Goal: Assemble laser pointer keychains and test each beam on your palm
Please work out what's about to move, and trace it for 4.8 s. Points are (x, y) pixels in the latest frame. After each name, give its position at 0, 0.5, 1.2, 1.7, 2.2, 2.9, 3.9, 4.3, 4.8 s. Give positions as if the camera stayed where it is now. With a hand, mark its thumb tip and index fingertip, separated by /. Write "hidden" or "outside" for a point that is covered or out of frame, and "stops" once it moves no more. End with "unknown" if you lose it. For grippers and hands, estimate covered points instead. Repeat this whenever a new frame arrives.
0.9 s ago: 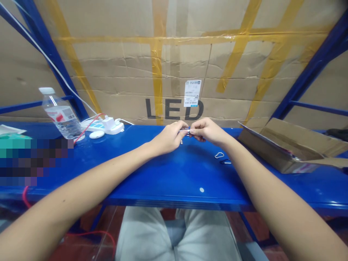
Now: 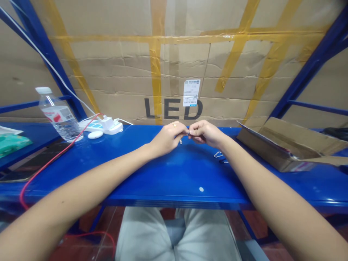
silver laser pointer: (186, 132) (187, 131) (180, 131) (178, 129) (180, 132) (180, 131) (179, 130) (177, 129) (182, 128)
silver carabiner clip: (218, 154) (218, 154) (210, 151) (200, 150) (185, 135) (187, 131) hidden hidden hidden
left hand: (186, 132)/(188, 136) (187, 133)/(187, 137) (182, 131)/(183, 130) (179, 131)/(181, 130) (181, 134)/(180, 136) (179, 133)/(180, 134) (181, 131)/(182, 130) (177, 130)/(180, 129) (179, 128)/(181, 127)
right hand: (188, 134)/(190, 137) (188, 132)/(192, 136) (211, 153)/(211, 149) (202, 153)/(201, 152) (185, 136)/(188, 135) (186, 130)/(191, 130) (189, 129)/(190, 131) (188, 128)/(190, 129) (184, 128)/(181, 132)

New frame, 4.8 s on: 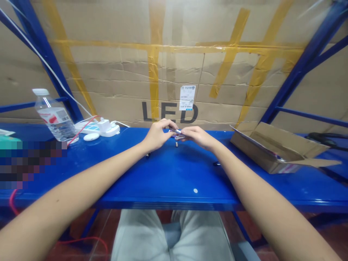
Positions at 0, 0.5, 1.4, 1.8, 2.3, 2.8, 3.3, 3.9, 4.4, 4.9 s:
silver laser pointer: (178, 131) (177, 133) (176, 137) (176, 136) (176, 136) (175, 136) (177, 136) (177, 136) (179, 136) (178, 121)
left hand: (175, 132)/(177, 131) (164, 111)/(177, 117) (160, 111)/(174, 122) (160, 112)/(175, 122) (162, 114)/(175, 123) (163, 114)/(175, 124) (163, 114)/(175, 124) (163, 114)/(175, 125) (175, 136)/(174, 135) (175, 122)/(175, 122)
right hand: (179, 131)/(177, 135) (177, 135)/(181, 140) (177, 139)/(178, 143) (177, 138)/(177, 143) (178, 139)/(180, 144) (177, 139)/(176, 144) (179, 136)/(179, 142) (179, 137)/(180, 142) (184, 140)/(182, 134) (183, 123)/(183, 120)

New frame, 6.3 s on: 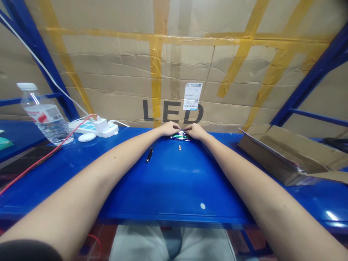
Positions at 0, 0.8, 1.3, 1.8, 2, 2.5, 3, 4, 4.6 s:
black laser pointer: (150, 155) (150, 155) (150, 155) (150, 155) (150, 155) (166, 156) (199, 142) (188, 148) (187, 148)
left hand: (179, 131)/(182, 131) (180, 140)/(180, 137) (182, 134)/(180, 134) (160, 142)/(158, 139) (150, 143)/(152, 143) (154, 149)/(156, 149) (177, 149)/(179, 151) (168, 151)/(171, 153) (181, 147)/(184, 148)
right hand: (187, 132)/(182, 131) (186, 136)/(180, 135) (186, 135)/(180, 134) (189, 129)/(186, 131) (160, 145)/(163, 147) (170, 161)/(169, 162) (199, 146)/(201, 143) (189, 156)/(189, 152) (189, 154)/(187, 150)

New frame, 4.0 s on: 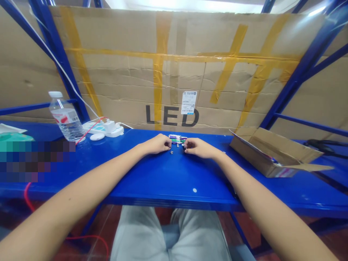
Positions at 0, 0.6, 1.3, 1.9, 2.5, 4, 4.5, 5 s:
left hand: (168, 148)/(170, 150) (179, 143)/(180, 145) (180, 143)/(182, 145) (171, 148)/(180, 150) (171, 147)/(172, 151) (171, 146)/(179, 147) (172, 145)/(175, 147) (176, 143)/(176, 144)

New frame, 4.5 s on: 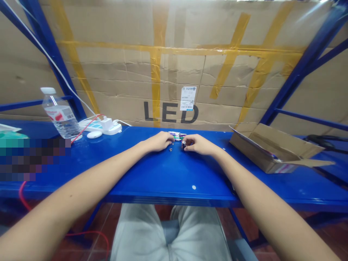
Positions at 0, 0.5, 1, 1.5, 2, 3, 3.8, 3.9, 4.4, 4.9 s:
black laser pointer: (184, 145) (183, 145) (183, 146) (175, 141) (175, 139) (177, 138) (179, 142) (180, 141) stops
small metal end cap: (171, 150) (171, 150) (171, 150) (171, 150) (174, 146) (181, 138) (182, 142) (183, 142) stops
left hand: (171, 143)/(174, 145) (175, 140)/(175, 141) (181, 143)/(182, 145) (175, 135)/(174, 135) (169, 128)/(170, 127) (180, 140)/(179, 139) (181, 144)/(180, 144) (183, 143)/(181, 144) (182, 140)/(184, 141) (182, 141)/(182, 143)
right hand: (185, 150)/(183, 147) (185, 149)/(184, 147) (183, 150)/(183, 147) (175, 146)/(175, 141) (174, 142)/(174, 143) (182, 138)/(183, 141) (181, 144)/(186, 147) stops

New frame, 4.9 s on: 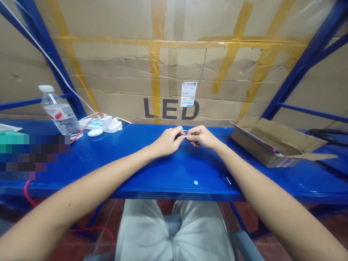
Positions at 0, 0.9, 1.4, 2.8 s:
left hand: (184, 137)/(183, 139) (184, 134)/(185, 136) (185, 137)/(186, 140) (176, 133)/(177, 134)
right hand: (185, 139)/(189, 142) (186, 137)/(189, 140) (188, 141)/(189, 142) (194, 154)/(191, 156)

